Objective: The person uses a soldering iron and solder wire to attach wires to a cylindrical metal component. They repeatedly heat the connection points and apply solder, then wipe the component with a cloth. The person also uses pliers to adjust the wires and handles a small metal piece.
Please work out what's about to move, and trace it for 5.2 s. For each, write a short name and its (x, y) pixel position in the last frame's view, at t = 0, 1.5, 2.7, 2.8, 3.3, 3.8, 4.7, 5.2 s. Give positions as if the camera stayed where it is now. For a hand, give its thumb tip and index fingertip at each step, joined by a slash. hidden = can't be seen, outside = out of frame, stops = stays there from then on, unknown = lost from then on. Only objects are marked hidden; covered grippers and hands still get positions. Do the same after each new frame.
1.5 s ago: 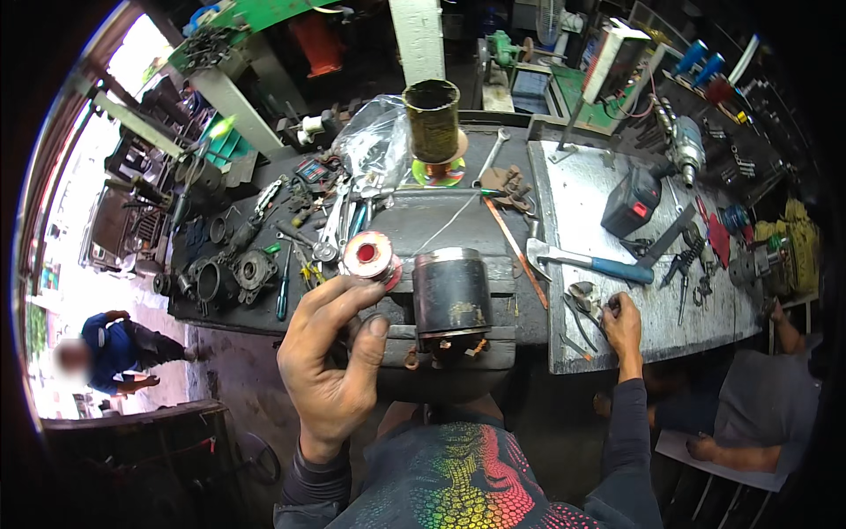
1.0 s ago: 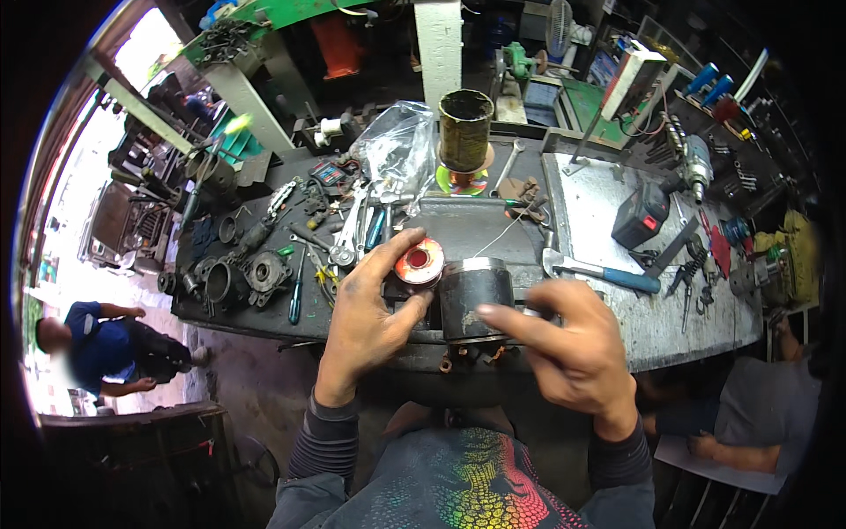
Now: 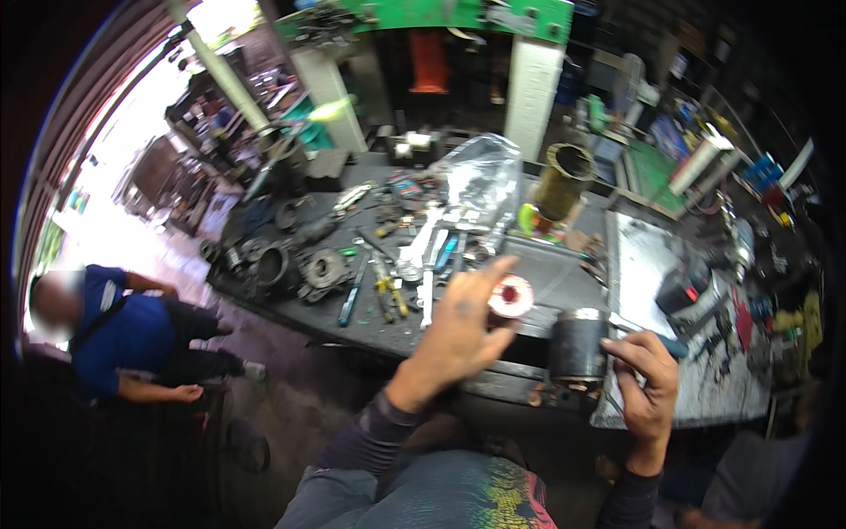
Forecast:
black cylindrical metal housing: (579, 348) (627, 363) (601, 356) (599, 356) (600, 350) (606, 350) (598, 344) (591, 348)
blue-handled screwdriver: (352, 296) (352, 296) (352, 296) (352, 296) (353, 298) (350, 320) (266, 327) hidden
left hand: (517, 321)/(512, 261) (410, 377)/(409, 358) (347, 316)/(339, 310) (349, 319)/(341, 312) (356, 321)/(345, 318) (354, 353)/(363, 353) (274, 357)/(283, 353) (327, 356)/(322, 349)
right hand: (622, 371)/(607, 343) (648, 352)/(640, 341) (620, 345)/(612, 332) (620, 346)/(613, 334) (621, 345)/(615, 330) (628, 340)/(620, 329) (622, 341)/(615, 329) (621, 342)/(613, 328)

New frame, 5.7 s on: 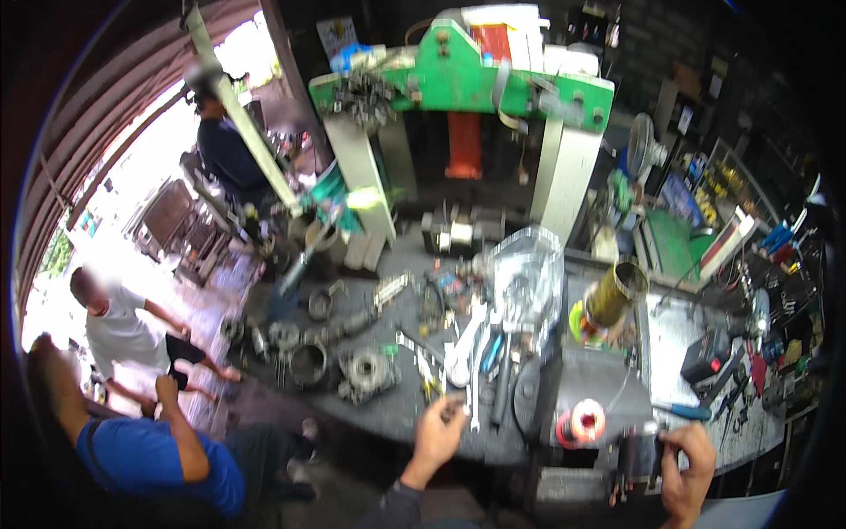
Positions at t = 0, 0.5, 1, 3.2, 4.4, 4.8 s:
small grey metal block: hidden hidden hidden hidden (560, 177) (555, 359)
left hand: (468, 413)/(464, 399) (447, 249)/(448, 225) (408, 64)/(404, 61) (508, 59)/(491, 53) (543, 160)/(569, 152) (552, 348)/(575, 321)

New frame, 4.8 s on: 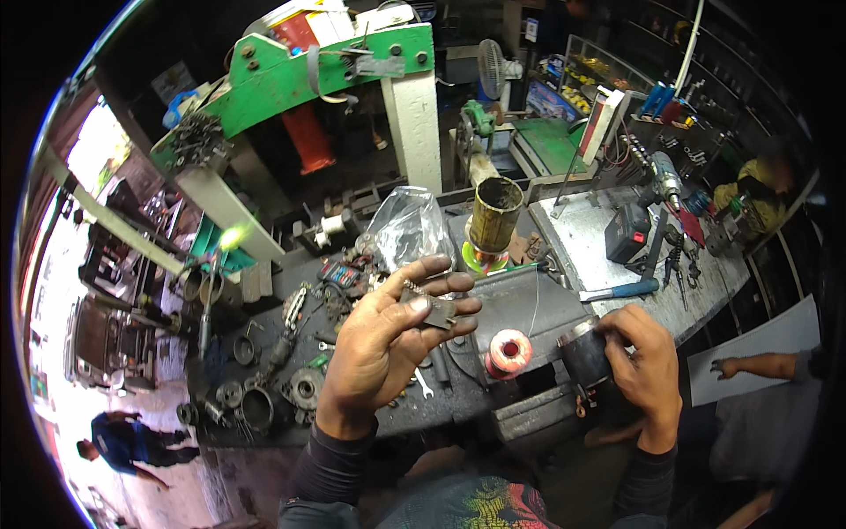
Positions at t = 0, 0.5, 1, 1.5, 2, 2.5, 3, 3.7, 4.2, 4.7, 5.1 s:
small grey metal block: (431, 311) (520, 423) (538, 373) (546, 367) (554, 363) (551, 359) (547, 364) (558, 374) stops
short copper wire piece: hidden hidden hidden hidden hidden hidden hidden hidden hidden (622, 427) (601, 432)
left hand: (421, 302)/(444, 263) (534, 426)/(522, 390) (546, 386)/(534, 361) (547, 374)/(532, 355) (551, 369)/(539, 345) (545, 364)/(539, 346) (543, 370)/(537, 348) (517, 409)/(517, 389) (537, 425)/(541, 392) (612, 441)/(609, 419) (591, 441)/(589, 423)
right hand: (612, 338)/(606, 329) (601, 329)/(591, 315) (605, 326)/(588, 312) (605, 324)/(586, 315) (607, 326)/(590, 316) (606, 327)/(590, 316) (605, 325)/(591, 313) (639, 333)/(632, 322) (645, 363)/(647, 343) (624, 429)/(633, 407) (612, 434)/(616, 419)

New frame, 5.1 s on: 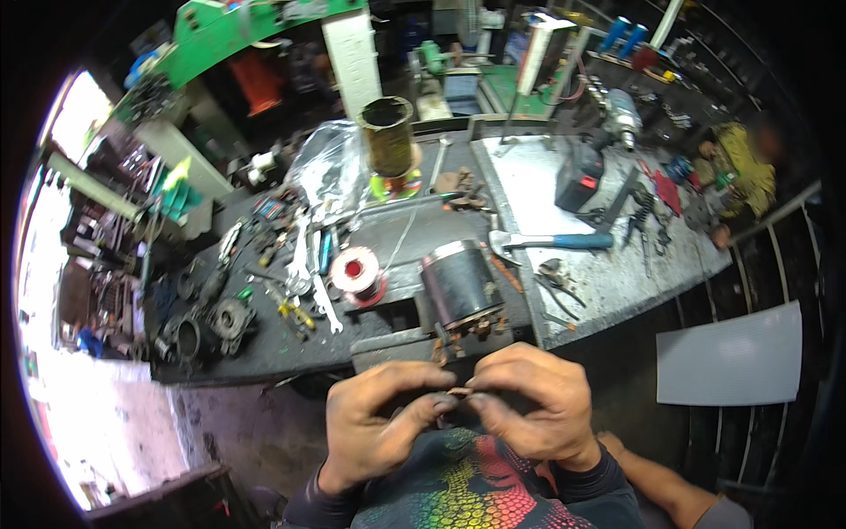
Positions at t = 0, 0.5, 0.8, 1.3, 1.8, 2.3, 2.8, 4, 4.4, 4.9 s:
thin flat metal blade: (555, 319) (555, 319) (550, 324) (569, 308) (412, 91) (413, 92) (414, 94) (500, 262) (501, 260) (506, 258)
short copper wire piece: (459, 391) hidden hidden hidden hidden hidden hidden (463, 290) (468, 288) (474, 282)
left hand: (447, 400)/(445, 376) (395, 391)/(386, 379) (328, 369)/(319, 361) (321, 362)/(313, 360) (360, 353)/(347, 356) (359, 345)/(346, 348) (347, 345)/(333, 342) (454, 316)/(434, 297) (461, 314)/(447, 291) (453, 309)/(453, 291)
right hand: (476, 399)/(475, 379) (564, 333)/(566, 326) (562, 334)/(562, 326) (560, 309)/(565, 303) (412, 94)/(411, 84) (405, 122)/(396, 116) (427, 73)/(430, 76) (548, 250)/(532, 232) stops

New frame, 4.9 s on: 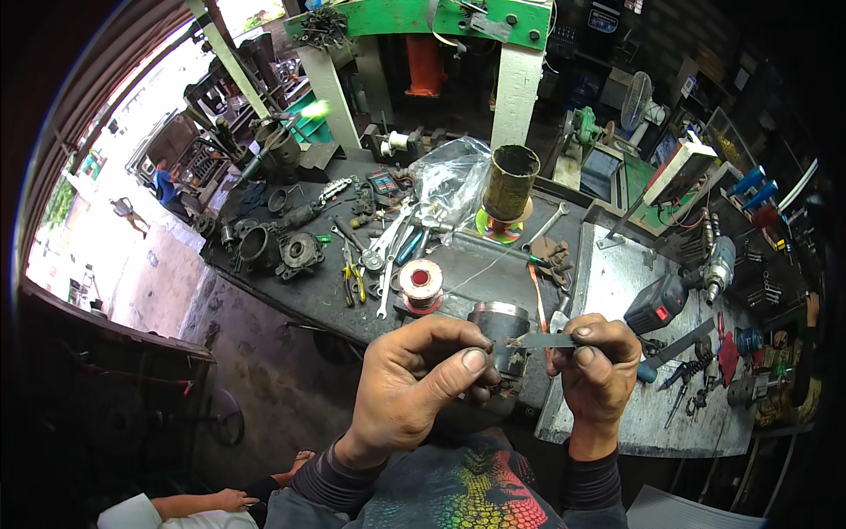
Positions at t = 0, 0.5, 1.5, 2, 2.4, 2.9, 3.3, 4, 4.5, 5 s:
thin flat metal blade: (546, 341) (540, 340) (540, 343) (547, 345) (551, 349) (551, 349) (566, 350) (561, 348) (557, 352) (554, 351)
short copper wire piece: (505, 345) (500, 344) (502, 351) (504, 354) (507, 356) (513, 358) (517, 355) (515, 359) (511, 355) (501, 352)
left hand: (475, 356)/(485, 342) (474, 354)/(486, 346) (479, 361)/(492, 351) (487, 371)/(491, 347) (489, 369)/(490, 343) (491, 373)/(491, 351) (492, 369)/(491, 346) (490, 366)/(490, 345) (486, 356)/(491, 347) (472, 350)/(489, 349)
right hand: (580, 357)/(577, 335) (574, 355)/(573, 334) (580, 357)/(577, 335) (585, 360)/(582, 337) (588, 362)/(585, 339) (590, 355)/(580, 337) (602, 358)/(593, 338) (597, 356)/(589, 336) (586, 366)/(591, 345) (578, 364)/(593, 351)

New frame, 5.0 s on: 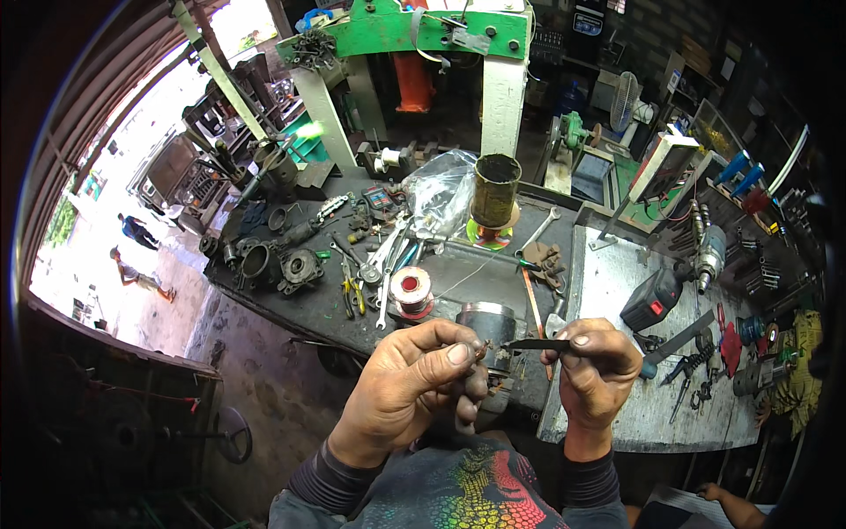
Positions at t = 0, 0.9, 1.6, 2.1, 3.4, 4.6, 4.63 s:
thin flat metal blade: (537, 345) (530, 336) (584, 385) (533, 406) hidden hidden hidden
left hand: (454, 345)/(472, 344) (447, 342)/(470, 339) (400, 374)/(398, 362) (399, 377)/(398, 360) (337, 348)/(339, 313) (290, 358)/(295, 350) (288, 354)/(293, 346)
right hand: (562, 357)/(575, 343) (559, 354)/(567, 335) (602, 398)/(603, 380) (551, 423)/(559, 409) (581, 438)/(583, 425) (624, 425)/(637, 414) (624, 432)/(640, 417)

